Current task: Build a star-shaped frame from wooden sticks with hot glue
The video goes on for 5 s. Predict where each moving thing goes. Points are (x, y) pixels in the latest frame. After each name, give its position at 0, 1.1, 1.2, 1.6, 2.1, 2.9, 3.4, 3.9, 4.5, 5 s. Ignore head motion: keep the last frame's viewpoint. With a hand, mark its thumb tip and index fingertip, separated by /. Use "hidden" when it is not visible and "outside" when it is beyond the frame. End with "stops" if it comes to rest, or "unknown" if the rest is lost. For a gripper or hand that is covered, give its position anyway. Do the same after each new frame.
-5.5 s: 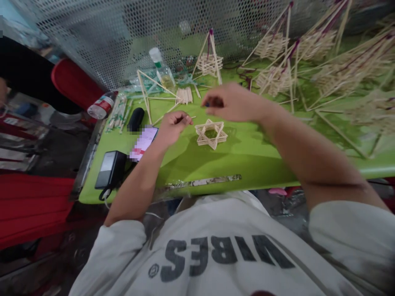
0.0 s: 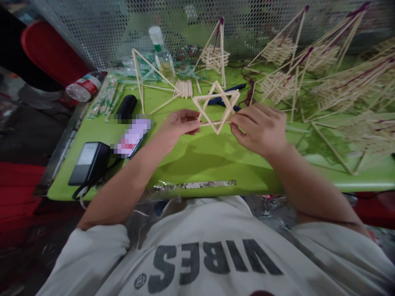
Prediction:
star-shaped wooden stick frame: (217, 107) (214, 109) (214, 109) (213, 109) (210, 111) (220, 101) (226, 95) (221, 99) (216, 102) (212, 106)
left hand: (203, 124)/(200, 118) (194, 102)/(188, 113) (194, 103)/(187, 112) (188, 100)/(182, 110) (165, 85)/(169, 104) (201, 117)/(200, 130) (200, 121)/(180, 131) (197, 128)/(201, 126) (202, 125)/(203, 121) (203, 121)/(198, 127)
right hand: (233, 121)/(230, 124) (231, 124)/(226, 126) (231, 124)/(227, 126) (229, 125)/(226, 126) (229, 125)/(225, 128) (235, 118)/(231, 120) (237, 117)/(236, 115) (236, 120)/(229, 117) (232, 121)/(227, 122) (228, 124)/(222, 125)

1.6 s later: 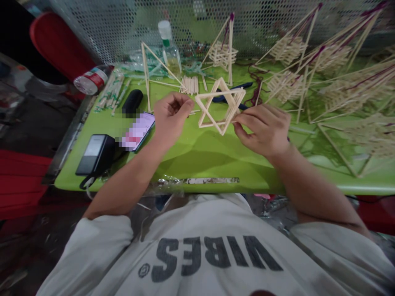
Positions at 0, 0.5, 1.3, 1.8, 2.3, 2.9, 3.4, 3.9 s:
star-shaped wooden stick frame: (220, 105) (217, 107) (227, 97) (234, 91) (230, 95) (224, 98) stops
left hand: (196, 95)/(189, 106) (174, 79)/(177, 98) (208, 113)/(206, 126) (207, 117)/(186, 126) (205, 123)/(208, 122) (209, 121)/(209, 117) (211, 117)/(204, 123) (203, 123)/(208, 119)
right hand: (236, 122)/(232, 123) (235, 122)/(231, 125) (242, 115)/(237, 117) (244, 114)/(242, 113) (243, 117)/(236, 114) (238, 118)/(233, 119) (234, 121)/(228, 122) (236, 119)/(233, 121)

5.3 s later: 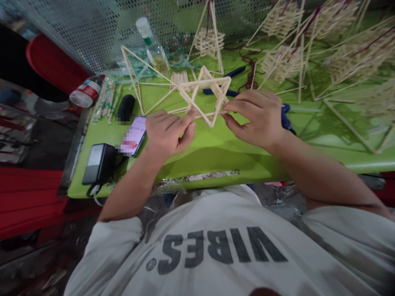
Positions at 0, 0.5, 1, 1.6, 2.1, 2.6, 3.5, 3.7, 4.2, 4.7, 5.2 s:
star-shaped wooden stick frame: (206, 95) (205, 97) (205, 96) (205, 95) (207, 91) (207, 92) (219, 77) (221, 77) (216, 86) (218, 79) (219, 81)
left hand: (191, 128)/(199, 111) (190, 128)/(198, 108) (190, 119)/(194, 120) (192, 116)/(192, 119) (181, 108)/(179, 114) (133, 98)/(140, 117) (189, 105)/(181, 116) (207, 120)/(203, 123) (190, 108)/(190, 118) (192, 112)/(193, 118) (199, 118)/(198, 118)
right hand: (225, 113)/(219, 112) (224, 115)/(218, 115) (226, 113)/(221, 115) (224, 115)/(222, 120) (224, 111)/(225, 116) (223, 111)/(224, 113) (237, 103)/(230, 102) (235, 101)/(229, 101) (227, 107)/(227, 103) (230, 114)/(229, 108) (226, 115)/(229, 111)

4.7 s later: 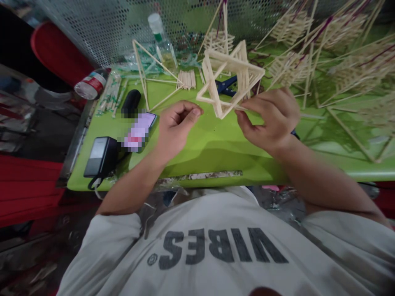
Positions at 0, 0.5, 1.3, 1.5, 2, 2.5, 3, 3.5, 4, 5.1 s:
star-shaped wooden stick frame: (230, 79) (230, 81) (220, 89) (220, 88) (218, 87) (224, 96) (222, 103) (223, 106) (233, 86) (225, 91)
left hand: (202, 110)/(201, 116) (209, 116)/(206, 117) (216, 120)/(208, 122) (218, 121)/(209, 124) (213, 123)/(208, 124) (219, 131)/(195, 135) (215, 130)/(208, 132) (209, 131)/(206, 132) (201, 121)/(198, 121) (207, 128)/(217, 118)
right hand: (238, 115)/(237, 109) (234, 115)/(236, 112) (227, 120)/(229, 113) (231, 123)/(247, 104) (247, 103)/(237, 105) (254, 95)/(237, 102) (243, 103)/(237, 108) (236, 115)/(233, 116) (237, 99)/(240, 105) (227, 111)/(233, 110)

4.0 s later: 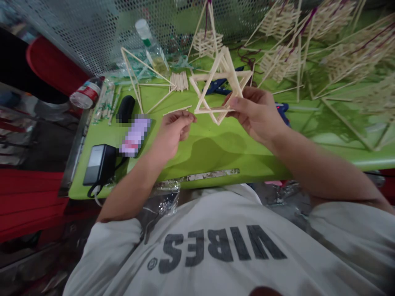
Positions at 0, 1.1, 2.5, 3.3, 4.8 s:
star-shaped wooden stick frame: (220, 86) (215, 90) (218, 89) (209, 96) (213, 92)
left hand: (193, 122)/(190, 122) (200, 129)/(210, 118) (205, 126)/(201, 130) (197, 136)/(207, 122) (206, 132)/(208, 123)
right hand: (225, 98)/(231, 103) (217, 111)/(224, 109) (217, 103)/(227, 105) (212, 113)/(227, 114) (221, 102)/(223, 112)

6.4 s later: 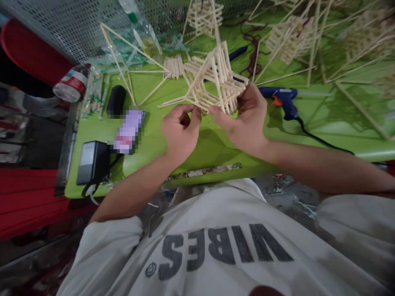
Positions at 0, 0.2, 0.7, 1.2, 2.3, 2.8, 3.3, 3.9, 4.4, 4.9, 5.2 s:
star-shaped wooden stick frame: (215, 81) (217, 79) (221, 70) (220, 69) (204, 92) (222, 68) (227, 62) (207, 89) (202, 106) (209, 88) (217, 76)
left hand: (202, 104)/(199, 114) (199, 102)/(194, 115) (193, 102)/(188, 124) (182, 96)/(183, 110) (200, 102)/(190, 106) (188, 114)/(191, 111) (183, 107)/(189, 103) (202, 113)/(201, 105) (190, 119)/(191, 128) (199, 117)/(198, 116) (196, 115)/(193, 119)
right hand: (204, 109)/(224, 97) (209, 105)/(228, 100) (221, 88)/(230, 98) (218, 94)/(232, 92) (204, 121)/(226, 107) (220, 89)/(240, 91) (225, 88)/(237, 87) (210, 115)/(229, 105) (196, 133)/(218, 117) (210, 117)/(232, 103) (218, 103)/(241, 93)

